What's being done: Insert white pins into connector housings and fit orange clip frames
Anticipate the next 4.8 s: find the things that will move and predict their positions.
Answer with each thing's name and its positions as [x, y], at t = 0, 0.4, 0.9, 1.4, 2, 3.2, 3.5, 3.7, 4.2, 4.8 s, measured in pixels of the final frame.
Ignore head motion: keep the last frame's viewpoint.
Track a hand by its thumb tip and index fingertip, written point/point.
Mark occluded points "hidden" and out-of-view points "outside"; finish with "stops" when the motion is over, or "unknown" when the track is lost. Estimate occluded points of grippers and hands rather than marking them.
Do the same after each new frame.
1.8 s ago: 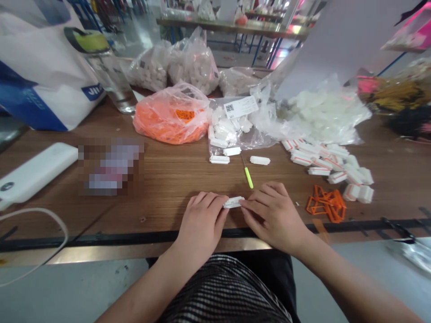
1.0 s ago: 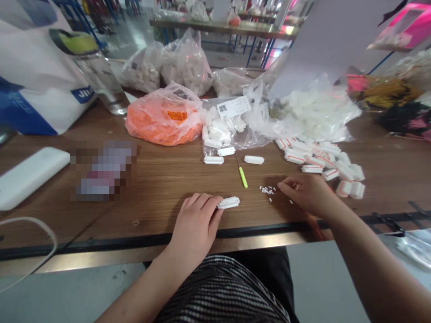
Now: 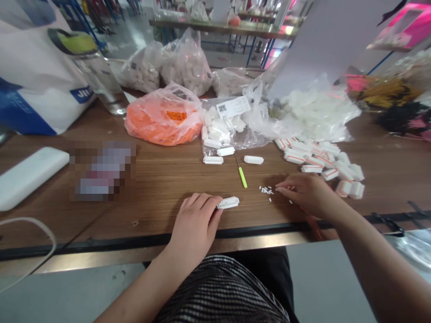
small white pin: [290, 202] [290, 202] [290, 202] [290, 202] [290, 202] [268, 200] hidden hidden hidden hidden
right hand: [279, 187]/[278, 191] [253, 194]/[255, 200] [238, 196]/[242, 206] [240, 201]/[238, 207] [294, 191]/[291, 197] [270, 197]/[272, 205] [238, 199]/[239, 204] [238, 199]/[241, 206] [240, 206]/[235, 209] [275, 184]/[272, 188]

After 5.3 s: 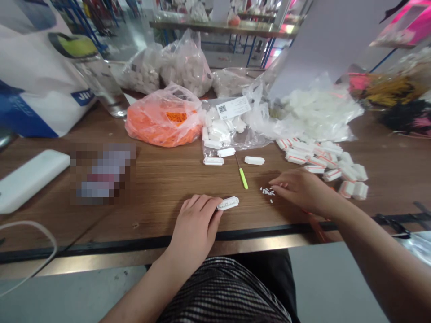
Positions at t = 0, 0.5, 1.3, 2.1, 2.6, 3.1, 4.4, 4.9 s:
green-handled pick tool: [243, 177] [243, 177] [243, 177] [244, 181] [263, 169] [256, 181] [245, 187] [247, 188]
right hand: [274, 185]/[270, 190] [271, 187]/[273, 192] [237, 201]/[242, 210] [248, 174]/[240, 175] [251, 170]/[251, 177] [238, 182]/[236, 192] [229, 188]/[230, 201] [231, 189]/[232, 204]

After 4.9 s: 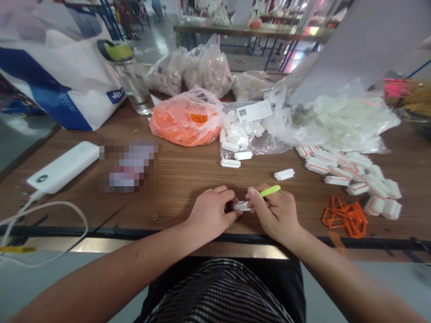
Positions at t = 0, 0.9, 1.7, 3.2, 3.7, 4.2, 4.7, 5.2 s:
green-handled pick tool: [267, 192] [272, 184] [270, 183] [274, 186] [273, 186] [263, 192] [272, 186] [275, 186]
right hand: [250, 191]/[249, 206] [254, 183]/[251, 196] [253, 181]/[250, 194] [255, 184]/[250, 197] [255, 184]/[250, 197] [246, 190]/[245, 203] [253, 186]/[248, 198] [256, 183]/[251, 196]

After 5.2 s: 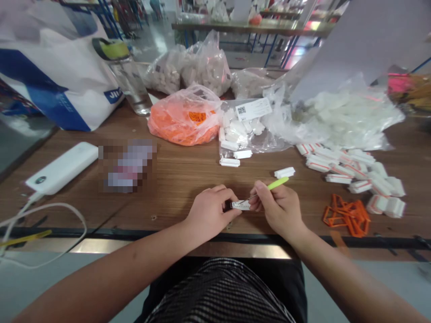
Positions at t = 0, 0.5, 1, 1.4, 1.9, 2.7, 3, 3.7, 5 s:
green-handled pick tool: [274, 185] [269, 194] [277, 183] [275, 185] [286, 185] [278, 183] [275, 184] [285, 188] [285, 187]
right hand: [255, 183]/[250, 195] [250, 192]/[248, 207] [257, 181]/[253, 195] [255, 184]/[251, 198] [261, 183]/[255, 198] [259, 180]/[255, 195] [257, 181]/[254, 195] [264, 184]/[255, 201] [265, 182]/[257, 199]

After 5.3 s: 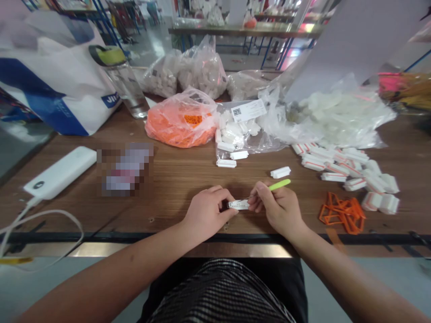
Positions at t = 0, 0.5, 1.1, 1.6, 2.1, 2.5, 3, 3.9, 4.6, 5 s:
green-handled pick tool: [276, 186] [266, 194] [276, 185] [274, 190] [272, 187] [279, 184] [275, 185] [281, 190] [281, 186] [278, 187]
right hand: [256, 183]/[250, 198] [248, 192]/[246, 207] [257, 182]/[252, 197] [254, 186]/[250, 201] [254, 184]/[250, 198] [259, 179]/[254, 195] [255, 182]/[251, 198] [259, 186]/[253, 201] [261, 182]/[255, 200] [257, 183]/[253, 200]

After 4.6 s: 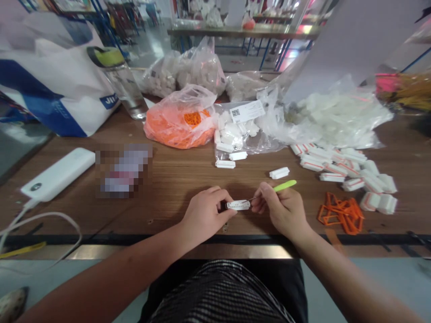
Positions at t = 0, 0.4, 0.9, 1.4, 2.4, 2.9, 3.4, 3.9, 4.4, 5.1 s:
green-handled pick tool: [280, 187] [277, 188] [272, 193] [279, 185] [279, 188] [279, 187] [274, 189] [278, 183] [275, 187] [280, 184]
right hand: [260, 183]/[253, 201] [256, 184]/[252, 201] [252, 190]/[249, 204] [260, 181]/[254, 196] [260, 183]/[254, 202] [259, 183]/[254, 202] [255, 186]/[251, 202] [259, 180]/[254, 197] [255, 185]/[251, 201] [262, 180]/[256, 197]

